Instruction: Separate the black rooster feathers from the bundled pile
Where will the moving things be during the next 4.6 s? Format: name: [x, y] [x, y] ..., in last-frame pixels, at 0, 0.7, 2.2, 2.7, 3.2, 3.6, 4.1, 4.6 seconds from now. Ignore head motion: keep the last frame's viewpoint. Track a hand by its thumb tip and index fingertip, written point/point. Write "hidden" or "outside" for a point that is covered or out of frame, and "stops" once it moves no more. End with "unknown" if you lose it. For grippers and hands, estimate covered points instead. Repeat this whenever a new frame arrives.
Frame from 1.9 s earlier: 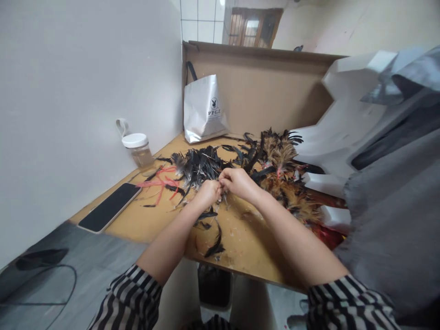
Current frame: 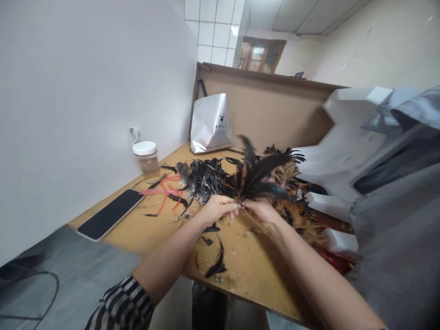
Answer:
bunch of black rooster feathers: [253, 176] [240, 173] [251, 181] [253, 182] [249, 182] stops
left hand: [240, 211]/[239, 218] [234, 201]/[235, 202] [238, 209]/[242, 213] [240, 213]/[239, 216] [234, 208]/[234, 210] [234, 204]/[234, 206] stops

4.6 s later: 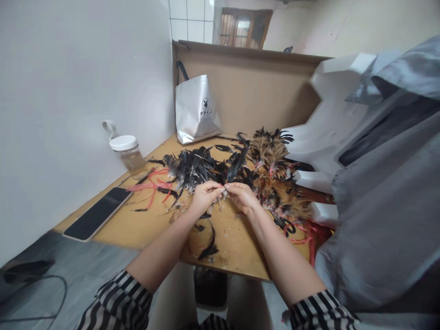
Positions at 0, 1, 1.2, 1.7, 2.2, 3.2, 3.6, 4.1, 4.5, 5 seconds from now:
bunch of black rooster feathers: [233, 168] [218, 173] [218, 174] [218, 174] [219, 173] [222, 172] [229, 173] [232, 177] [228, 177] [225, 176]

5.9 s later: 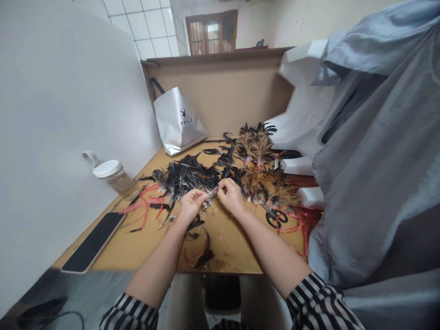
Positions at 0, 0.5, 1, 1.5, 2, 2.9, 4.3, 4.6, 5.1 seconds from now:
bunch of black rooster feathers: [210, 180] [212, 177] [211, 170] [214, 174] [210, 171] [210, 172] [212, 173] [210, 172] [204, 173]
right hand: [223, 190]/[220, 190] [219, 191]/[216, 193] [210, 189]/[212, 189] [210, 190]/[213, 192] [209, 192]/[213, 195] [209, 191]/[213, 194] [211, 190]/[214, 193] [209, 192]/[212, 195] [205, 194]/[208, 198]

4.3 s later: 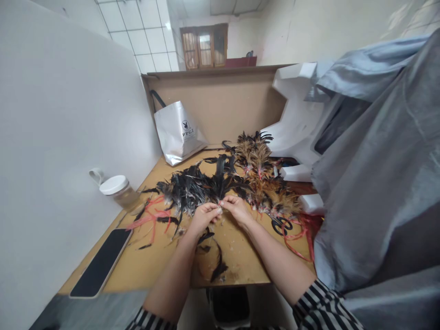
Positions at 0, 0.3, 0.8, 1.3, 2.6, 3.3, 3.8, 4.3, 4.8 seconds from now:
bunch of black rooster feathers: [220, 185] [218, 185] [213, 185] [216, 186] [206, 185] [195, 185] [196, 186] [199, 186] [199, 187]
single black feather: hidden hidden hidden hidden [222, 177] [223, 166] stops
left hand: [220, 210]/[220, 209] [216, 206]/[216, 205] [214, 204]/[213, 207] [218, 207]/[216, 208] [206, 200]/[206, 197] [198, 198]/[200, 196] [200, 199]/[203, 198] [207, 202]/[208, 200] [207, 201]/[210, 202]
right hand: [221, 203]/[223, 205] [219, 205]/[221, 207] [215, 207]/[218, 210] [219, 203]/[221, 206] [219, 200]/[221, 204] [227, 181]/[228, 182] [221, 201]/[223, 204] [217, 200]/[218, 203] [211, 203]/[211, 204]

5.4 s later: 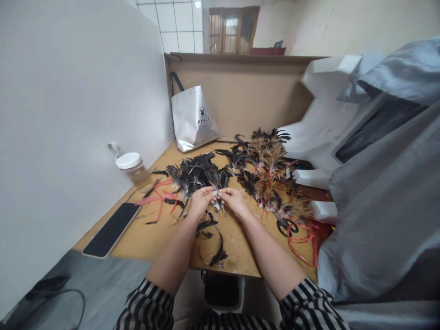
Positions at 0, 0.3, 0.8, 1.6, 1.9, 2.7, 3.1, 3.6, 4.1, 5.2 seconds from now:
left hand: [217, 192]/[215, 189] [217, 192]/[214, 189] [215, 190]/[214, 191] [218, 193]/[217, 192] [221, 197]/[220, 196] [215, 191]/[212, 190] [215, 191]/[214, 189] [218, 193]/[215, 195] [221, 197]/[220, 197] [211, 192]/[213, 192]
right hand: [218, 194]/[217, 194] [217, 194]/[218, 197] [231, 185]/[231, 187] [230, 185]/[234, 191] [227, 188]/[231, 194] [229, 189]/[228, 190] [231, 195]/[230, 191] [231, 190]/[231, 194] [222, 194]/[222, 194] [223, 189]/[222, 190]

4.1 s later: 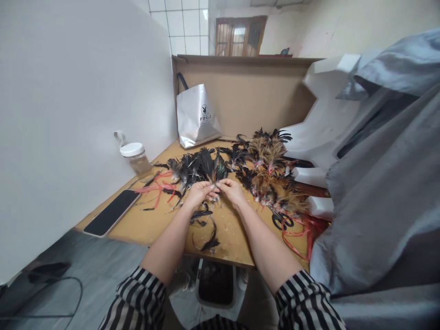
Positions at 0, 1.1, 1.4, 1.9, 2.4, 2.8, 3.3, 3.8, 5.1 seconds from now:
bunch of black rooster feathers: [211, 167] [202, 163] [199, 164] [199, 164] [201, 164] [206, 167] [206, 166] [210, 166] [204, 165]
left hand: [216, 187]/[216, 188] [208, 182]/[209, 182] [206, 181]/[207, 181] [206, 180]/[206, 181] [207, 182]/[208, 183] [211, 186]/[212, 186] [209, 186]/[210, 186] [214, 187]/[215, 188] [210, 184]/[210, 185]

